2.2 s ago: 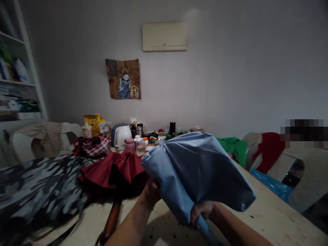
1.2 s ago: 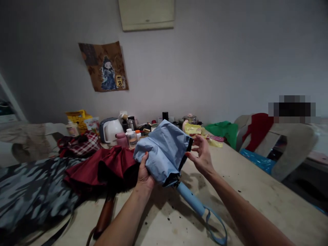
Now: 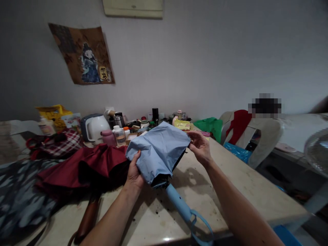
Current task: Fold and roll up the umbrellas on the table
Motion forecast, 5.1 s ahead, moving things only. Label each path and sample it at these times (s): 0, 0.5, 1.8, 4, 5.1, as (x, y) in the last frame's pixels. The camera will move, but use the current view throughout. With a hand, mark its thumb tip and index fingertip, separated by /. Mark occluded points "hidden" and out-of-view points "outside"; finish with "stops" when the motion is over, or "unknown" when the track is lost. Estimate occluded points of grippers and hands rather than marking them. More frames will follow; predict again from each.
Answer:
light blue folding umbrella: (159, 161) (159, 161) (147, 160) (159, 183) (167, 158)
left hand: (142, 153)/(145, 150) (142, 153)/(145, 149) (122, 154)/(136, 148) (157, 177)/(167, 169) (175, 165)/(175, 160)
right hand: (187, 144)/(188, 135) (190, 138)/(191, 139) (160, 208)/(159, 199) (158, 155)/(148, 141) (166, 142)/(167, 114)

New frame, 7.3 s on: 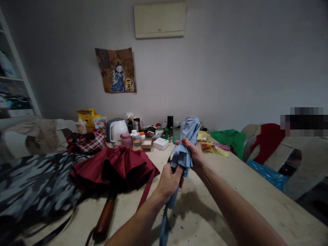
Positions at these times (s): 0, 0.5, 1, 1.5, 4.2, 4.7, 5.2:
light blue folding umbrella: (182, 156) (187, 162) (186, 164) (180, 165) (173, 159) (159, 160) (177, 172)
left hand: (186, 163)/(182, 172) (191, 186)/(188, 181) (188, 182)/(188, 167) (185, 172)/(184, 165) (172, 182)/(179, 169) (156, 158)/(163, 167) (180, 182)/(184, 178)
right hand: (182, 139)/(182, 140) (191, 141)/(183, 140) (186, 151)/(181, 147) (174, 146)/(179, 144) unknown

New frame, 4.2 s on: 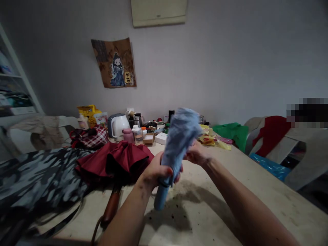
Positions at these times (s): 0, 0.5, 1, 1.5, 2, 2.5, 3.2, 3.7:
light blue folding umbrella: (175, 152) (162, 153) (182, 165) (185, 161) (185, 160) (179, 160) (163, 153) (163, 153)
left hand: (175, 174)/(182, 161) (158, 152)/(165, 160) (183, 174)/(186, 171) (174, 152)/(169, 148) (194, 175)/(176, 147) (186, 173)/(182, 167) (164, 161)/(167, 163) (168, 159)/(169, 156)

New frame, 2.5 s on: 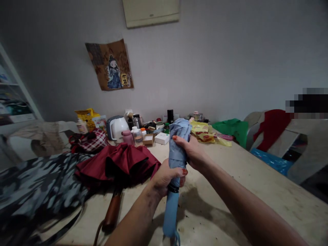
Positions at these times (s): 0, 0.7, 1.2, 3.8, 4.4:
light blue folding umbrella: (177, 161) (159, 155) (160, 154) (229, 163) (226, 162)
left hand: (186, 173)/(182, 167) (162, 162)/(166, 163) (166, 160)/(168, 157) (187, 177)/(188, 162) (121, 193)/(118, 193)
right hand: (173, 137)/(175, 136) (176, 140)/(180, 148) (177, 152)/(185, 160) (220, 154)/(223, 157) (172, 168)/(172, 162)

